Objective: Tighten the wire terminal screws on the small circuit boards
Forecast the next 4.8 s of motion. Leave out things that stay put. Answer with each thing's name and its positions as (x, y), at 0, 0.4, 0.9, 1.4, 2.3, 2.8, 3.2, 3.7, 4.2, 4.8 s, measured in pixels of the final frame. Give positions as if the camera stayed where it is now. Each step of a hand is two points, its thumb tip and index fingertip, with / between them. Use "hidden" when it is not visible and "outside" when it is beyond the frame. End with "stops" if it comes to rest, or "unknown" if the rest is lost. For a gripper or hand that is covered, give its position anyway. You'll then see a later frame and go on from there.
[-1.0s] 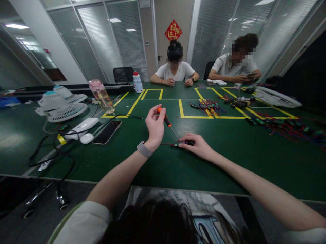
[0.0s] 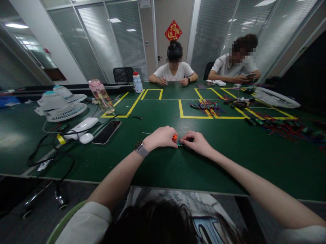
orange and black screwdriver: (174, 138) (176, 138) (176, 136) (178, 134) (174, 129) (175, 129) (176, 130) (176, 131) (178, 134) (180, 134)
small circuit board with wires: (180, 144) (181, 144) (184, 142) (185, 141) (199, 139) (242, 131) (246, 121) stops
left hand: (178, 147)/(175, 143) (179, 148)/(177, 144) (180, 142)/(179, 141) (182, 138)/(181, 137) (180, 130)/(180, 131) (180, 131)/(181, 132) (180, 132)/(181, 132) (181, 132)/(182, 133) (182, 135)/(184, 135) (184, 135)/(184, 136)
right hand: (181, 140)/(181, 143) (181, 142)/(180, 143) (185, 148)/(180, 136) (185, 146)/(182, 132) (202, 142)/(201, 141) (239, 131)/(249, 130) (241, 121)/(247, 123) (244, 114)/(255, 116) (199, 108)/(198, 106) (194, 110)/(193, 109)

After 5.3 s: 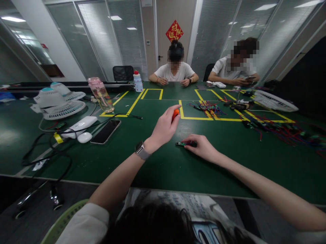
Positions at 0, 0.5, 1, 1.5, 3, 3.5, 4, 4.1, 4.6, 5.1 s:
orange and black screwdriver: (175, 114) (175, 121) (180, 122) (181, 124) (183, 127) (183, 128) stops
left hand: (179, 115)/(182, 108) (180, 116)/(178, 109) (186, 121)/(184, 114) (188, 123)/(186, 114) (192, 124)/(193, 121) (189, 121)/(194, 119) (190, 121)/(196, 117) (192, 123)/(195, 120) stops
right hand: (185, 146)/(180, 143) (182, 149)/(178, 148) stops

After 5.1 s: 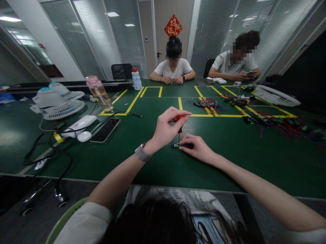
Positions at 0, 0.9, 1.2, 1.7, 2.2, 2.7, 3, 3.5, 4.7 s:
left hand: (189, 118)/(192, 116) (185, 115)/(193, 108) (183, 115)/(193, 110) (184, 115)/(193, 109) (186, 118)/(192, 110) (187, 116)/(190, 113) (180, 113)/(188, 105) (181, 115)/(191, 105) (191, 121)/(192, 114)

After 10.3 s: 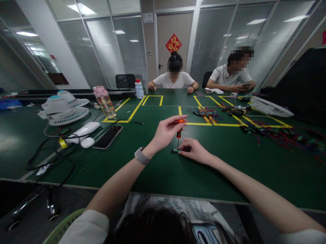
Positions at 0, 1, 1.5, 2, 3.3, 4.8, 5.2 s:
left hand: (185, 124)/(188, 117) (184, 125)/(186, 120) (183, 124)/(185, 119) (178, 120)/(182, 117) (183, 124)/(184, 117) (181, 123)/(188, 116) (178, 122)/(186, 119)

